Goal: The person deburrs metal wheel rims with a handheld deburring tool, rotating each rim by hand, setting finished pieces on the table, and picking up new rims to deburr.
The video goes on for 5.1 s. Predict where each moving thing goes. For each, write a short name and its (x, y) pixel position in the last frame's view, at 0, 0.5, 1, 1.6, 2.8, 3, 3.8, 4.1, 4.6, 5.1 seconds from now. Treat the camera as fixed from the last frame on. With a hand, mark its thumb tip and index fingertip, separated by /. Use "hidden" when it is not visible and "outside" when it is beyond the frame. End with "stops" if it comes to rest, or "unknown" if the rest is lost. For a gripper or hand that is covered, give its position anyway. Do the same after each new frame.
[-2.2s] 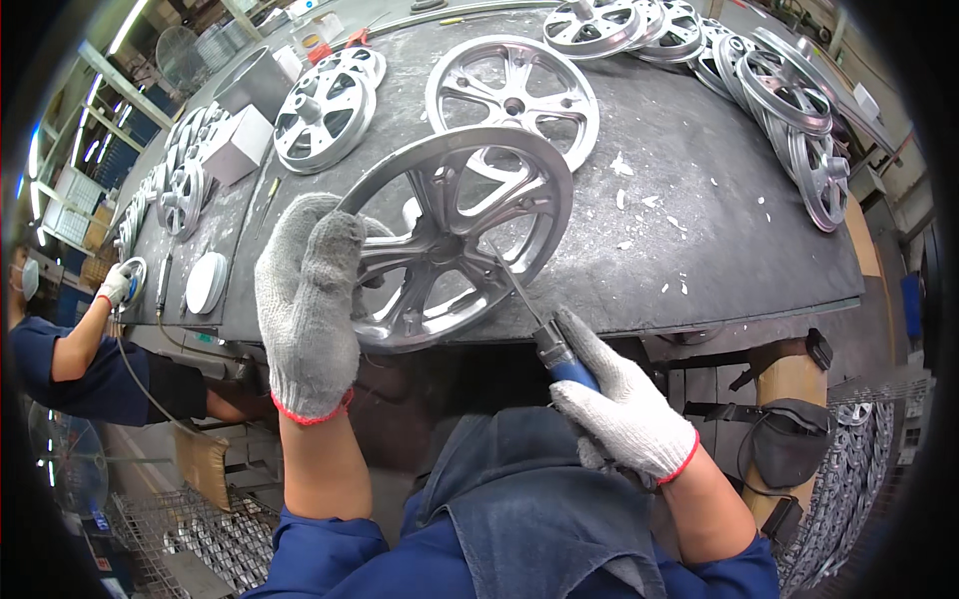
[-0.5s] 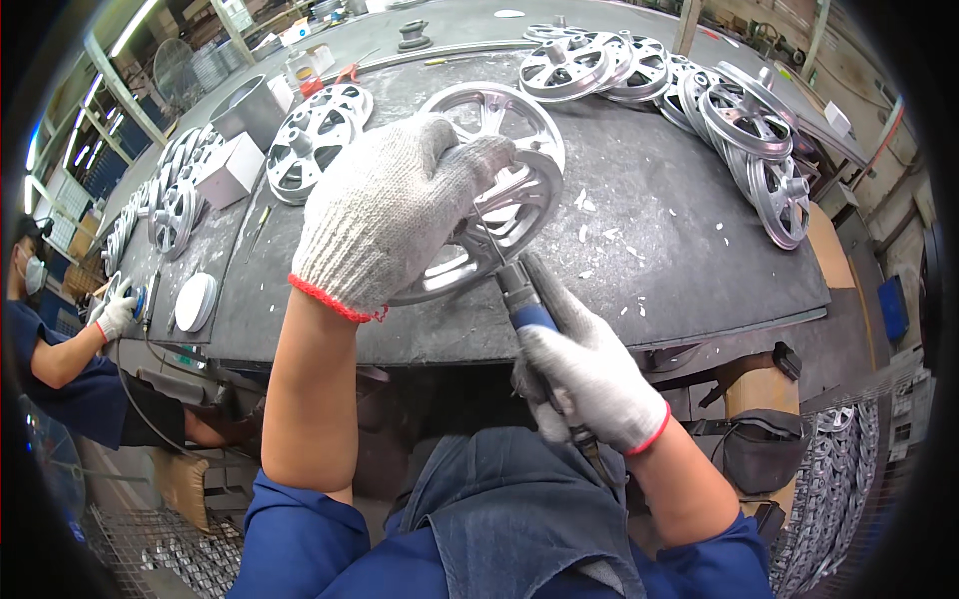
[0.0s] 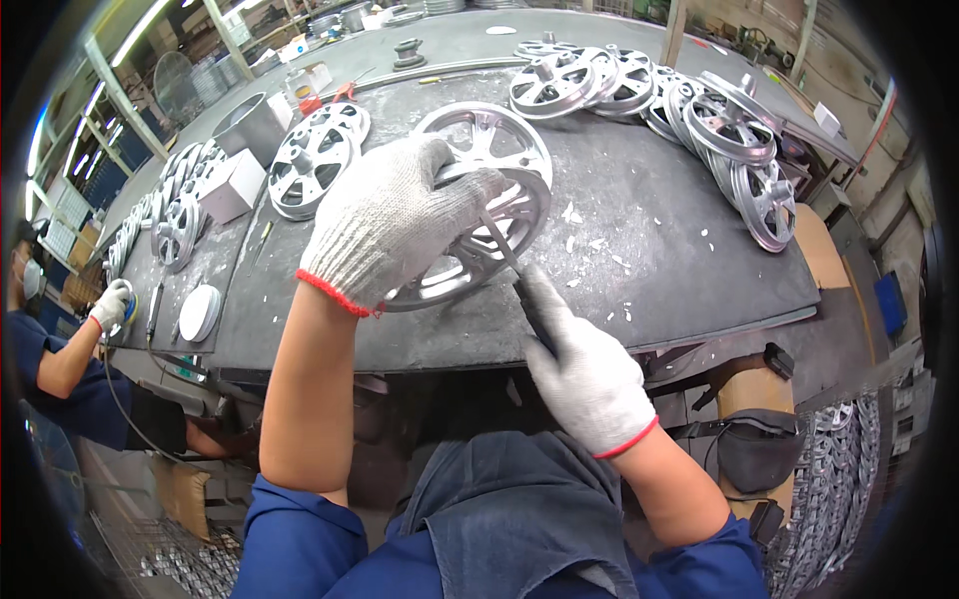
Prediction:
silver spoked metal wheel rim: (468, 240) (512, 247) (564, 240) hidden (537, 238) (518, 244) (466, 235) (479, 247) (427, 273) (453, 287)
blue-handled pneumatic deburring file: (536, 311) (566, 367) (548, 350) (551, 353) (554, 353) (556, 352) (513, 375) (546, 356) (500, 385) (573, 338)
left hand: (479, 175)/(445, 192) (545, 215)/(514, 190) (539, 183)/(519, 162) (550, 186)/(537, 162) (534, 189)/(532, 160) (539, 189)/(537, 155) (576, 207)/(562, 174) (563, 193)/(543, 166) (479, 208)/(442, 216) (440, 261)/(419, 240)
right hand: (529, 348)/(539, 266) (558, 407)/(557, 341) (552, 372)/(546, 311) (555, 376)/(554, 312) (553, 383)/(545, 315) (554, 380)/(548, 311) (514, 394)/(513, 352) (550, 383)/(538, 318) (489, 402)/(503, 347) (556, 380)/(563, 287)

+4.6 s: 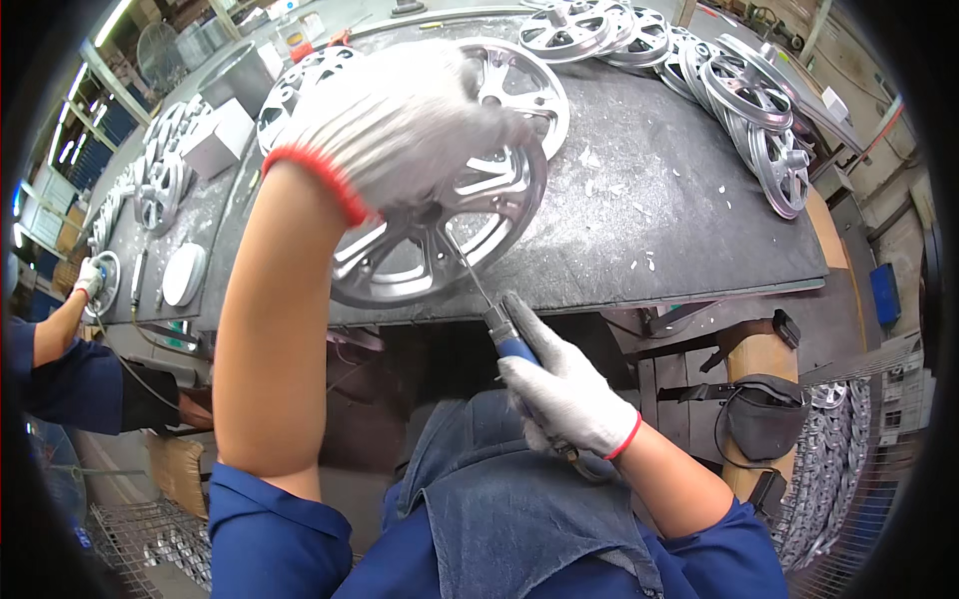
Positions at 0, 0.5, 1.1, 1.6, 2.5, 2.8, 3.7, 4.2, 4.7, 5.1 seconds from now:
silver spoked metal wheel rim: (430, 214) (466, 225) (483, 208) (478, 185) (507, 152) (509, 143) (520, 142) (485, 155) (440, 181) (447, 201)
blue-handled pneumatic deburring file: (509, 343) (597, 288) (561, 334) (572, 296) (577, 220) (605, 213) (614, 200) (549, 238) (508, 209) (498, 281)
left hand: (492, 139)/(447, 150) (452, 194)/(424, 172) (453, 178)/(418, 173) (417, 176)/(403, 176) (541, 69)/(489, 80) (554, 52)/(502, 73) (567, 52)/(514, 78) (500, 78)/(468, 104) (434, 68)/(399, 40) (498, 144)/(506, 132)
right hand: (500, 362)/(510, 301) (580, 337)/(584, 232) (551, 370)/(559, 276) (621, 291)/(547, 247) (582, 243)/(568, 185) (601, 241)/(586, 155) (622, 224)/(597, 157) (550, 255)/(550, 175) (502, 264)/(497, 163) (491, 306)/(483, 221)

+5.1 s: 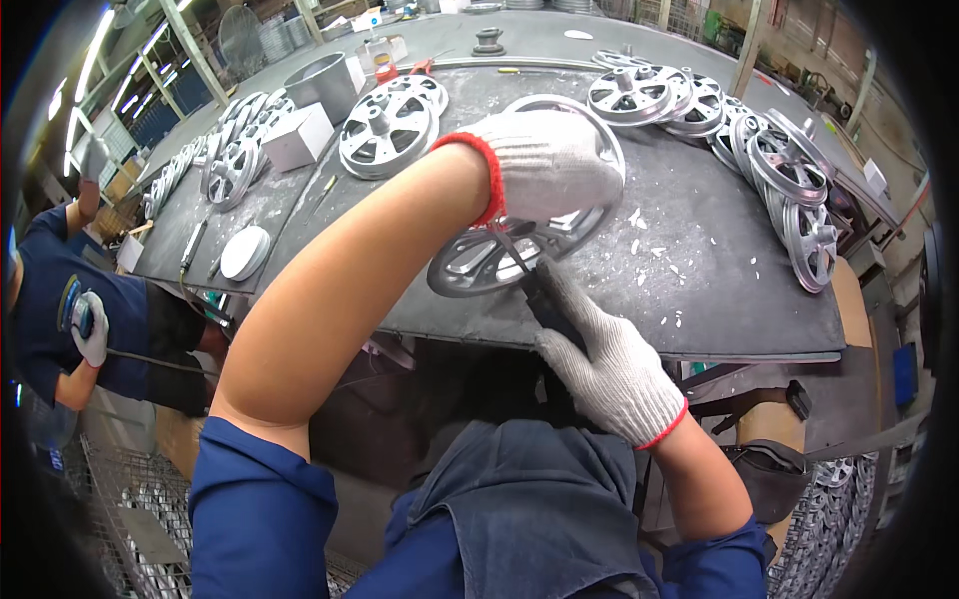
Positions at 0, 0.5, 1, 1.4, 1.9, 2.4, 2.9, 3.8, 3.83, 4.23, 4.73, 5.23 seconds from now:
silver spoked metal wheel rim: (517, 240) (506, 220) (495, 216) (504, 212) (478, 226) (494, 257) (515, 264) (532, 225) (522, 227) (546, 219) (556, 231) (522, 241)
blue-handled pneumatic deburring file: (550, 311) (506, 341) (538, 309) (542, 318) (506, 342) (491, 385) (514, 382) (589, 421) (591, 429) (576, 433) (558, 379) (530, 401)
left hand: (567, 200)/(574, 190) (538, 173)/(563, 170) (528, 145)/(555, 154) (533, 143)/(550, 152) (519, 159)/(533, 157) (540, 190)/(523, 173) (551, 194)/(529, 167) (480, 229)/(470, 189) (473, 241)/(457, 193) (525, 192)/(520, 180) (546, 207)/(585, 163) (475, 233)/(487, 184)
right hand: (540, 331)/(545, 261) (504, 368)/(503, 302) (535, 342)/(535, 270) (536, 335)/(533, 264) (518, 372)/(515, 282) (492, 418)/(485, 346) (504, 411)/(508, 323) (589, 454)/(571, 385) (594, 467)/(580, 396) (553, 486)/(565, 398) (547, 400)/(558, 335) (525, 423)/(537, 337)

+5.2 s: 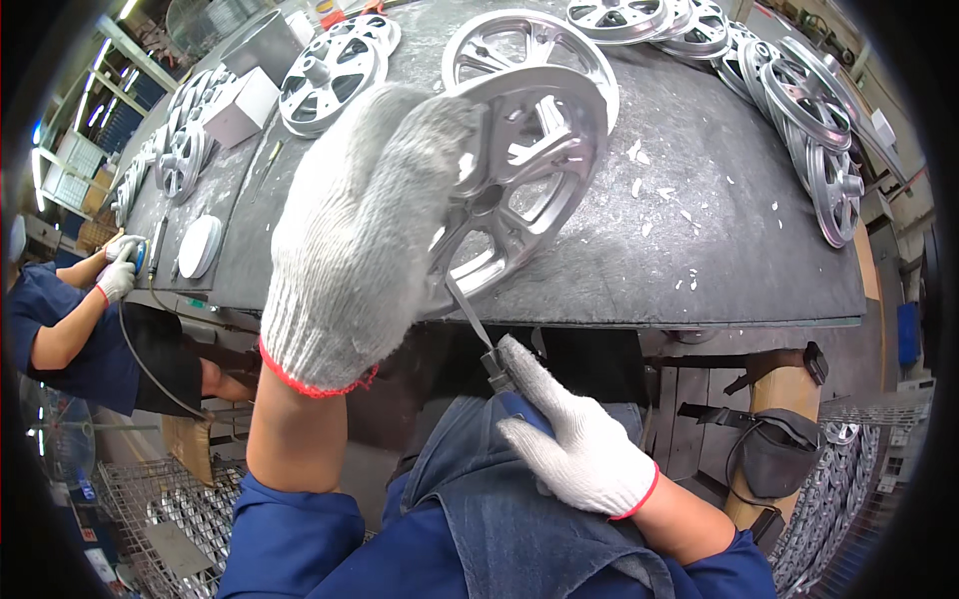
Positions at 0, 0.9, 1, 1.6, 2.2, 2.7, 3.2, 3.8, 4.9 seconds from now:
silver spoked metal wheel rim: (489, 196) (594, 128) (601, 126) (615, 126) (601, 117) (594, 117) (596, 120) (591, 133) (504, 231)
blue-handled pneumatic deburring file: (514, 400) (616, 272) (624, 260) (648, 248) (643, 247) (633, 262) (629, 260) (627, 243) (617, 315)
left hand: (423, 193)/(431, 125) (643, 53)/(646, 49) (648, 52)/(649, 47) (653, 56)/(651, 49) (642, 57)/(634, 44) (647, 65)/(645, 54) (638, 64)/(635, 54) (640, 52)/(639, 50) (487, 212)/(469, 172)
right hand: (510, 425)/(520, 319) (640, 320)/(606, 246) (651, 310)/(615, 238) (651, 280)/(633, 195) (636, 276)/(626, 192) (634, 291)/(620, 210) (625, 290)/(612, 203) (641, 284)/(620, 203) (611, 354)/(611, 259)

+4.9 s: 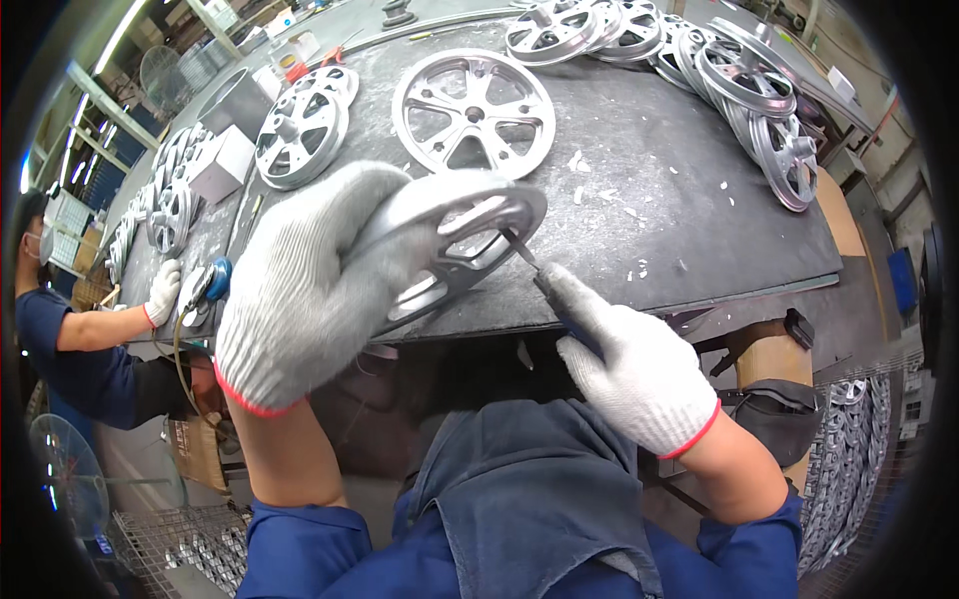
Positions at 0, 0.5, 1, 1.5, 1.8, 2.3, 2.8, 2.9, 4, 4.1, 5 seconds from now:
silver spoked metal wheel rim: (442, 252) (383, 255) (373, 276) (375, 267) (371, 263) (392, 251) (438, 243) (441, 242) (427, 220) (455, 210) (447, 217)
blue-handled pneumatic deburring file: (566, 311) (506, 355) (497, 361) (500, 353) (495, 345) (555, 303) (517, 332) (522, 330) (587, 371) (584, 363) (521, 367)
left hand: (423, 238)/(410, 208) (316, 222)/(326, 207) (316, 269)/(309, 233) (327, 239)/(330, 211) (315, 233)/(319, 211) (363, 245)/(337, 187) (412, 213)/(384, 206) (419, 210)/(391, 210) (423, 168)/(428, 119) (474, 136)/(491, 83) (457, 137)/(473, 100)
right hand: (568, 347)/(552, 263) (504, 390)/(504, 318) (498, 396)/(492, 315) (496, 383)/(500, 314) (485, 378)/(493, 313) (542, 357)/(534, 245) (522, 366)/(505, 303) (567, 350)/(495, 308) (576, 420)/(577, 324) (572, 399)/(574, 302) (515, 392)/(526, 315)

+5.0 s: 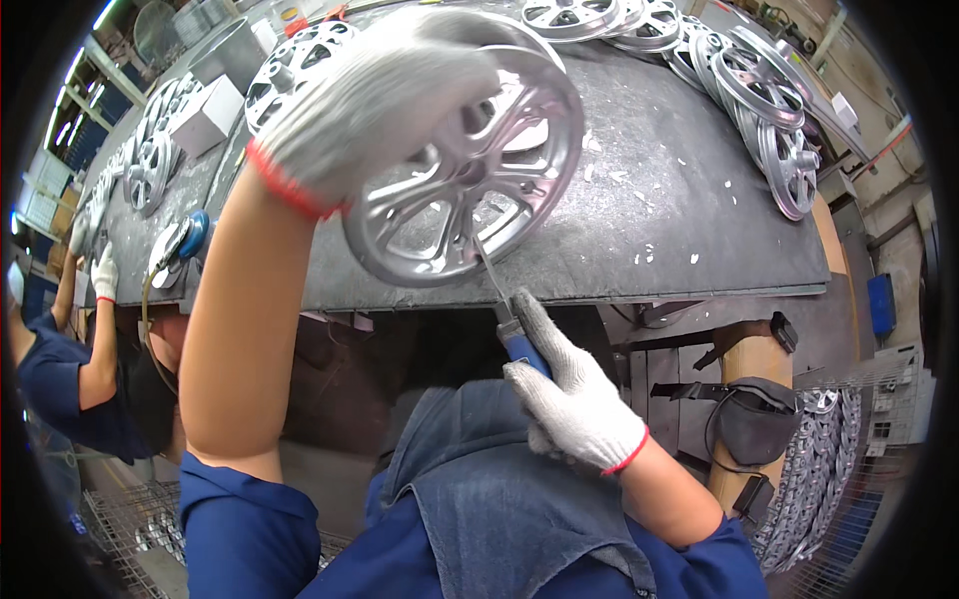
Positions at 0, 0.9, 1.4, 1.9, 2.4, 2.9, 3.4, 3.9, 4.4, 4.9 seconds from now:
silver spoked metal wheel rim: (470, 172) (450, 160) (465, 161) (461, 158) (497, 124) (512, 193) (580, 163) (559, 161) (528, 129) (494, 133)
blue-handled pneumatic deburring file: (520, 346) (576, 262) (546, 269) (569, 265) (652, 191) (650, 225) (681, 227) (642, 239) (609, 220) (601, 276)
left hand: (499, 86)/(514, 54) (473, 97)/(415, 113) (488, 92)/(431, 94) (469, 90)/(460, 80) (453, 134)/(420, 131) (585, 115)/(518, 94) (634, 102)/(578, 99) (624, 89)/(566, 99) (435, 106)/(421, 87) (534, 47)/(503, 43)
right hand: (514, 372)/(528, 292) (567, 292)/(579, 210) (560, 285)/(528, 233) (557, 287)/(573, 207) (648, 244)/(654, 146) (636, 277)/(652, 179) (662, 258)/(672, 169) (630, 270)/(630, 189) (602, 263)/(584, 152) (579, 326)/(579, 211)

